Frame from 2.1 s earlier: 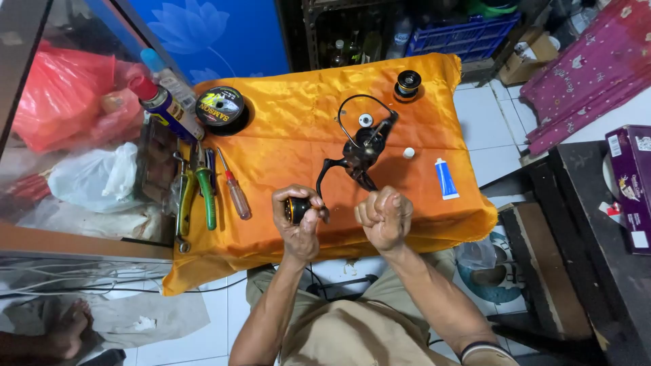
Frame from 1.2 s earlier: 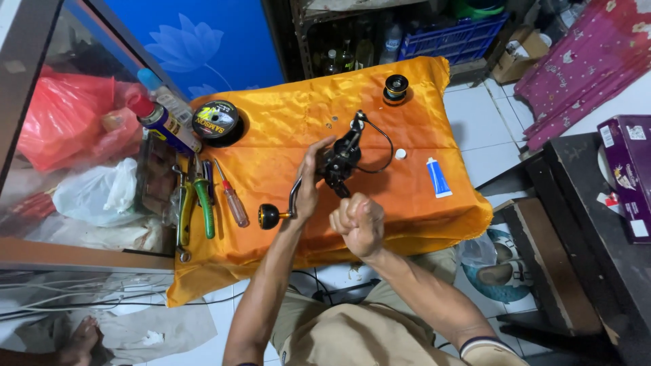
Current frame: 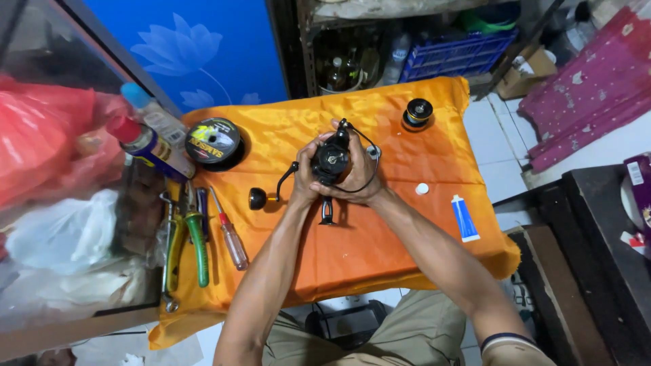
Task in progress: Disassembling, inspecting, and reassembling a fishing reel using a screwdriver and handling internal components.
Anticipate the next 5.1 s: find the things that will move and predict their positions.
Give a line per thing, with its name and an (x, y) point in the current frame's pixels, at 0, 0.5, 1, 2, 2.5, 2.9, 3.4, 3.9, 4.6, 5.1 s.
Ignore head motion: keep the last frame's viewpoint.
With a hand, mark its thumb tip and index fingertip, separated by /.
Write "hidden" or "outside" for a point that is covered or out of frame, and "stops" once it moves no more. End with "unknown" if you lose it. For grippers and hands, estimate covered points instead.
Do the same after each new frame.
black fishing reel body with crank: (324, 175) (328, 169) (326, 161) (267, 141) (265, 142) (275, 145) (267, 144) (303, 164) (325, 166) (331, 171)
black reel rotor with bail wire: (333, 160) (341, 157) (369, 160) (298, 139) (289, 142) stops
blue grease tube: (464, 219) (464, 219) (464, 219) (464, 219) (464, 219) (464, 219) (464, 219) (464, 219) (464, 219) (459, 189)
left hand: (341, 149)/(334, 133) (324, 142)/(338, 143) (310, 144)/(330, 150) (245, 137)/(262, 129) (242, 138)/(259, 130) (251, 141)/(271, 135) (245, 136)/(263, 129) (276, 160)/(296, 146) (304, 155)/(328, 153) (313, 157)/(334, 156)
right hand: (312, 189)/(332, 125) (319, 179)/(346, 116) (348, 181)/(385, 110) (285, 162)/(305, 119) (301, 155)/(308, 126) (330, 130)/(328, 100) (308, 144)/(306, 138) (301, 168)/(292, 145) (440, 179)/(452, 169) (446, 193)/(449, 174)

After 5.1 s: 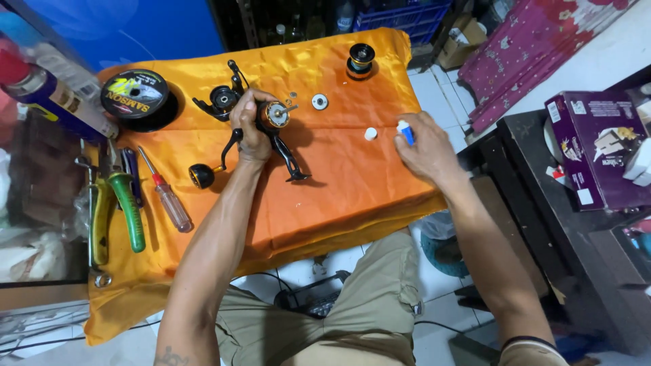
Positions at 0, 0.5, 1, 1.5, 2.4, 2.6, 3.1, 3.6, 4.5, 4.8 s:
black fishing reel body with crank: (273, 118) (288, 124) (303, 139) (302, 134) (302, 138) (302, 139) (278, 111) (275, 108) (267, 109) (266, 111)
blue grease tube: (407, 133) (382, 130) (336, 116) (336, 116) (328, 121) (329, 123) (370, 91) (403, 105) (396, 118) (396, 119)
small white tube cap: (370, 133) (364, 126) (314, 110) (308, 112) (313, 114) (315, 113) (362, 83) (399, 92) (388, 108) (387, 108)
left hand: (250, 101)/(275, 103) (279, 103)/(296, 107) (305, 117)/(315, 97) (302, 109)/(311, 102) (311, 117)/(312, 96) (313, 118)/(310, 109) (268, 89)/(282, 91) (266, 86)/(278, 88) (252, 89)/(264, 90) (254, 90)/(264, 91)
right hand: (395, 137)/(396, 119) (364, 133)/(370, 120) (318, 119)/(318, 106) (314, 117)/(309, 101) (319, 125)/(310, 93) (316, 120)/(304, 104) (357, 90)/(362, 76) (383, 97)/(401, 87) (378, 108)/(381, 104) (379, 109)/(382, 103)

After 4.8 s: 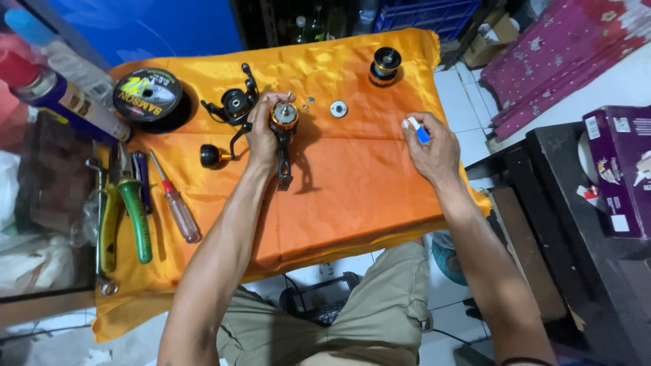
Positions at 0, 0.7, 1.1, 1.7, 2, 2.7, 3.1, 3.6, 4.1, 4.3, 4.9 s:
black fishing reel body with crank: (283, 119) (270, 121) (226, 120) (279, 119) (274, 124) (267, 135) (269, 138) (277, 138) (285, 140) stops
blue grease tube: (422, 135) (413, 139) (409, 142) (412, 141) (413, 141) (418, 142) (415, 141) (403, 138) (389, 182) stops
small white tube cap: (412, 123) (404, 130) (403, 132) (403, 131) (406, 132) (409, 131) (407, 127) (402, 129) stops
screwdriver with clear red handle: (176, 202) (176, 202) (176, 202) (176, 202) (176, 202) (176, 202) (176, 202) (176, 202) (176, 202) (167, 190) (123, 186)
left hand: (271, 97)/(282, 98) (261, 90)/(290, 93) (209, 84)/(243, 84) (267, 99)/(287, 99) (263, 102)/(279, 103) (254, 116)/(277, 116) (256, 118)/(281, 118) (269, 120)/(289, 119) (278, 119)/(297, 121) stops
right hand: (404, 124)/(407, 117) (395, 133)/(406, 126) (390, 136)/(405, 120) (397, 135)/(406, 128) (400, 134)/(412, 129) (402, 140)/(412, 132) (391, 140)/(412, 123) (378, 138)/(394, 110) (184, 224)/(177, 199) (176, 229)/(168, 179) (142, 232)/(134, 187)

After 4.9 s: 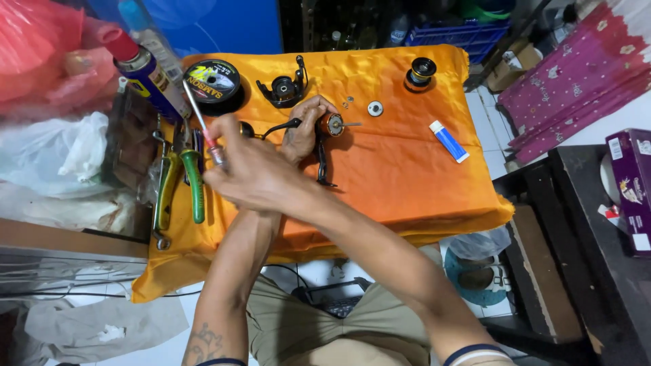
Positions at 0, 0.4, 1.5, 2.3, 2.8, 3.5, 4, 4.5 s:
black fishing reel body with crank: (329, 126) (331, 134) (335, 136) stops
screwdriver with clear red handle: (209, 137) (389, 131) (389, 140) (386, 138) (385, 130) stops
left hand: (325, 106)/(339, 112) (336, 114)/(341, 120) (341, 119)/(345, 125) (344, 120)/(342, 128) (340, 118)/(341, 125) stops
right hand: (219, 177)/(216, 140) (397, 147)/(394, 127) (396, 148)/(398, 138) (391, 145)/(409, 158) (391, 136)/(412, 133) (395, 132)/(418, 133) (395, 137)/(418, 131) (401, 144)/(414, 122)

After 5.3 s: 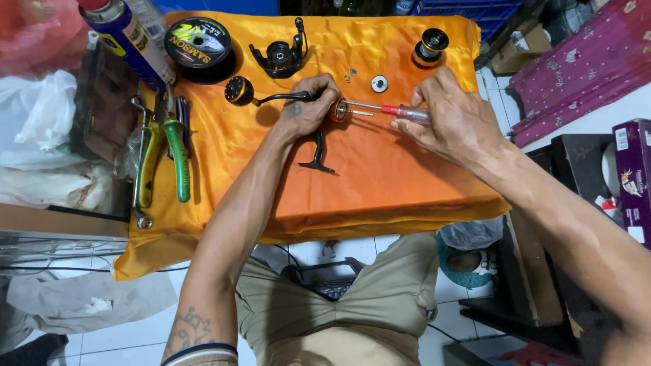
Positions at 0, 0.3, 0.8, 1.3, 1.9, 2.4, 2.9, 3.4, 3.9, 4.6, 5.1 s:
screwdriver with clear red handle: (390, 110) (389, 110) (390, 110) (389, 109) (391, 113) (391, 112) (403, 110) (408, 126) (413, 119) (386, 127) (383, 128)
right hand: (395, 127)/(423, 101) (395, 121)/(424, 110) (395, 127)/(422, 100) (403, 116)/(425, 118) (403, 130)/(420, 106) (403, 132)/(418, 111) (412, 123)/(426, 112) (414, 136)/(431, 129) (419, 129)/(437, 123) (397, 135)/(402, 127) (396, 135)/(411, 149)

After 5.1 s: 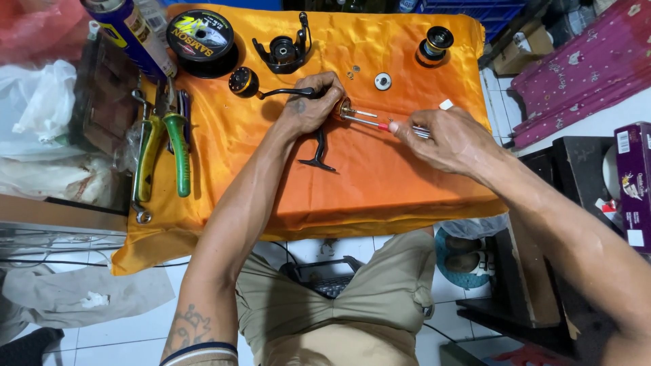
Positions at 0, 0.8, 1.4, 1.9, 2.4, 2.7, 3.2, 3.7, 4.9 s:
right hand: (400, 134)/(414, 148) (395, 126)/(421, 135) (395, 132)/(414, 132) (393, 139)/(414, 128) (397, 144)/(416, 126) (397, 141)/(417, 126) (388, 139)/(411, 118) (398, 129)/(421, 132) (395, 138)/(420, 131)

